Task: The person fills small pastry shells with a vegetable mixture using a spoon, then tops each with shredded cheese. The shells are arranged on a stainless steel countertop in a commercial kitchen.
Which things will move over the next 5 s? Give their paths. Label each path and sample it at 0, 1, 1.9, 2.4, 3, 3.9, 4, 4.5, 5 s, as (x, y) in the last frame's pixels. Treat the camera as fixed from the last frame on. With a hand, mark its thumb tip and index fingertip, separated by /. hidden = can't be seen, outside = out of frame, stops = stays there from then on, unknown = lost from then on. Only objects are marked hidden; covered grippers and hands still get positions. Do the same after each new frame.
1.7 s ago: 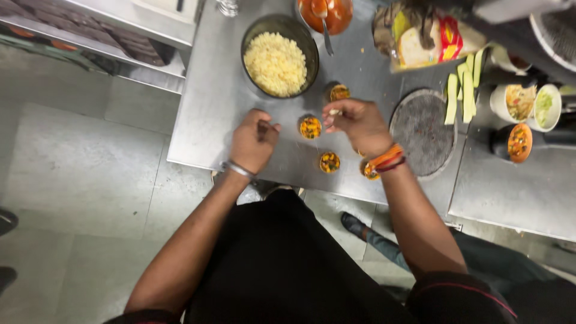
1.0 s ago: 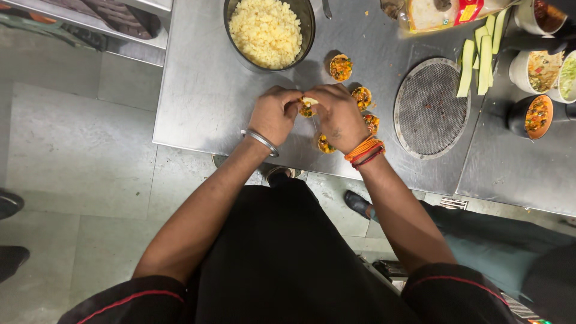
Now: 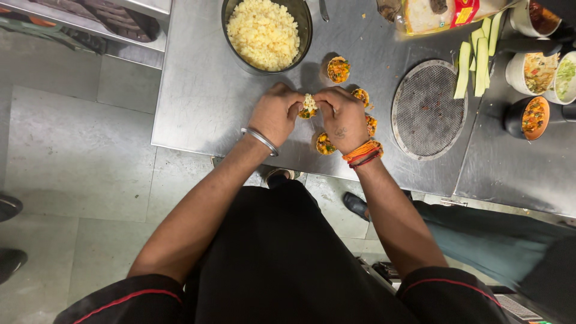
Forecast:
pinch of shredded cheese: hidden hidden (338, 66) (304, 112) (308, 115) (307, 113) (306, 112) (304, 105) (303, 109)
left hand: (299, 105)/(302, 99) (290, 105)/(293, 93) (296, 109)/(295, 97) (295, 116)/(297, 107) (300, 120)/(302, 112) (301, 120)/(300, 114) (301, 119)/(299, 112) (300, 109)/(300, 94) (296, 113)/(297, 99)
right hand: (320, 101)/(317, 96) (279, 42)/(267, 17) (338, 61)/(336, 53) (309, 118)/(308, 110) (318, 116)/(314, 110) (317, 114)/(315, 109) (316, 112)/(313, 106) (314, 103)/(306, 91) (311, 105)/(309, 99)

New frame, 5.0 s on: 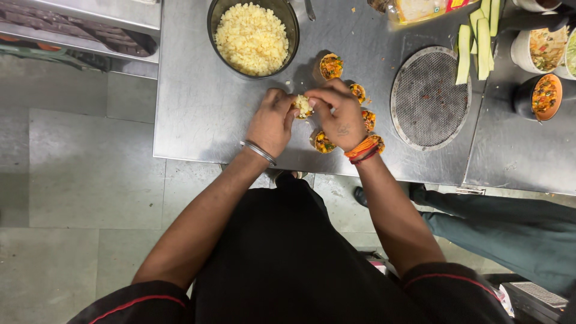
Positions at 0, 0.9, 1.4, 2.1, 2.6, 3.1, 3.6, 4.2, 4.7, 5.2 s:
pinch of shredded cheese: hidden hidden hidden hidden (343, 47) (331, 62) (326, 64) (327, 67) stops
left hand: (296, 111)/(296, 97) (276, 105)/(269, 92) (260, 120)/(255, 111) (266, 121)/(261, 114) (305, 91)/(303, 83) (320, 67)/(324, 54) (318, 61)/(323, 54) (317, 67)/(321, 58) (313, 74)/(318, 66) (295, 102)/(298, 97)
right hand: (310, 101)/(308, 95) (310, 50)/(309, 36) (274, 37)/(250, 18) (266, 25)/(259, 25) (345, 43)/(340, 39) (342, 66)/(325, 55) (334, 67)/(324, 53) (339, 63)/(331, 58) (339, 64)/(334, 58) (338, 54)/(335, 49)

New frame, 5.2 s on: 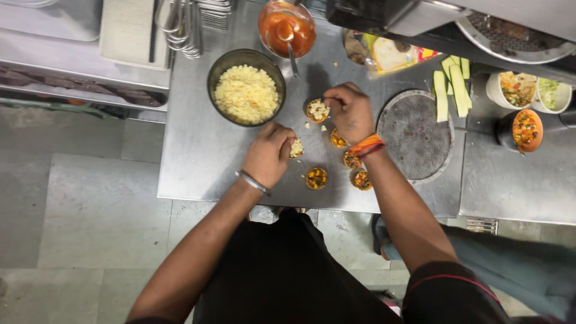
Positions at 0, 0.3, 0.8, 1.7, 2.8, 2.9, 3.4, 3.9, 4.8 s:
pinch of shredded cheese: hidden hidden (277, 78) (315, 112) stops
left hand: (290, 141)/(292, 136) (282, 154)/(283, 148) (276, 155)/(277, 148) (304, 133)/(304, 129) (300, 122)/(303, 114) (300, 122)/(302, 114) (303, 122)/(302, 116) (299, 129)/(298, 118) (269, 162)/(267, 155)
right hand: (328, 98)/(325, 94) (269, 92)/(263, 84) (281, 79)/(278, 75) (324, 112)/(318, 104) (317, 118)/(314, 113) (318, 118)/(315, 114) (323, 133)/(322, 131) (329, 123)/(327, 120) (326, 116)/(325, 113)

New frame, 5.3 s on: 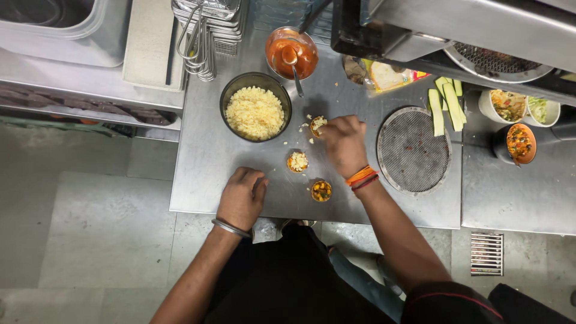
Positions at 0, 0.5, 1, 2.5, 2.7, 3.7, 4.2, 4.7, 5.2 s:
pinch of shredded cheese: hidden hidden hidden hidden hidden (333, 171) (311, 185) stops
left hand: (265, 183)/(262, 176) (259, 189)/(257, 181) (259, 189)/(254, 181) (259, 194)/(256, 187) (259, 196)/(256, 188) (313, 200)/(307, 179) (300, 188)/(299, 173) (302, 184)/(302, 174) (299, 186)/(303, 180)
right hand: (326, 138)/(319, 132) (333, 142)/(327, 135) (331, 131)/(329, 129) (267, 104)/(262, 99) (271, 108)/(263, 101) (331, 174)/(329, 167) (316, 184)/(307, 177) (320, 185)/(311, 179) (324, 181)/(318, 176)

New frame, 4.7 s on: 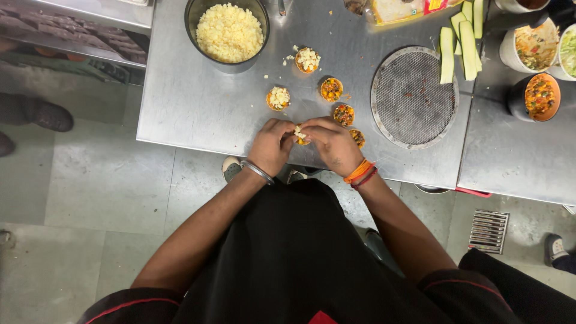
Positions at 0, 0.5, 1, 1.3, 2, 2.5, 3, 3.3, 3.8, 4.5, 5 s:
pinch of shredded cheese: (300, 132) (301, 135) (302, 135) (303, 135) (304, 136) (312, 137) (312, 137) (312, 137) hidden hidden hidden
pinch of shredded cheese: hidden hidden hidden hidden hidden hidden (239, 38) (307, 119) (302, 139) stops
left hand: (293, 138)/(294, 127) (290, 140)/(294, 133) (294, 140)/(295, 135) (295, 140)/(295, 135) (293, 141)/(297, 134) (290, 138)/(290, 134) (279, 140)/(278, 135) (295, 142)/(296, 135) (297, 139)/(298, 133) (293, 136)/(297, 127) (291, 135)/(293, 129)
right hand: (311, 138)/(302, 131) (315, 135)/(310, 129) (313, 131)/(306, 124) (315, 129)/(306, 125) (315, 143)/(310, 139) (260, 51)/(258, 41) (249, 37)/(244, 33) (315, 117)/(312, 112) (313, 139)/(307, 132) (317, 133)/(314, 129) (316, 132)/(312, 129)

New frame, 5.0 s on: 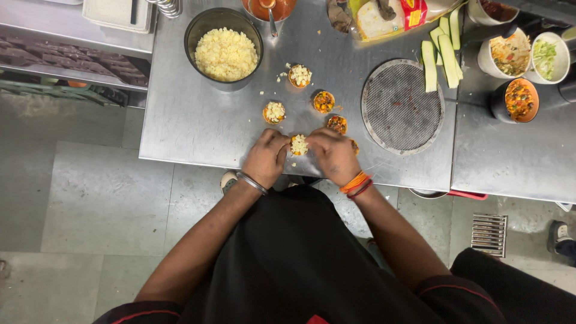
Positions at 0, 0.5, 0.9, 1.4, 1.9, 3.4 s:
left hand: (288, 147)/(289, 141) (271, 145)/(270, 138) (254, 148)/(253, 142) (272, 135)/(275, 134) (260, 148)/(264, 145) (298, 129)/(299, 125)
right hand: (312, 142)/(308, 139) (273, 65)/(268, 60) (248, 67)/(244, 60) (269, 52)/(264, 39) (250, 50)/(254, 49) (327, 79)/(325, 69)

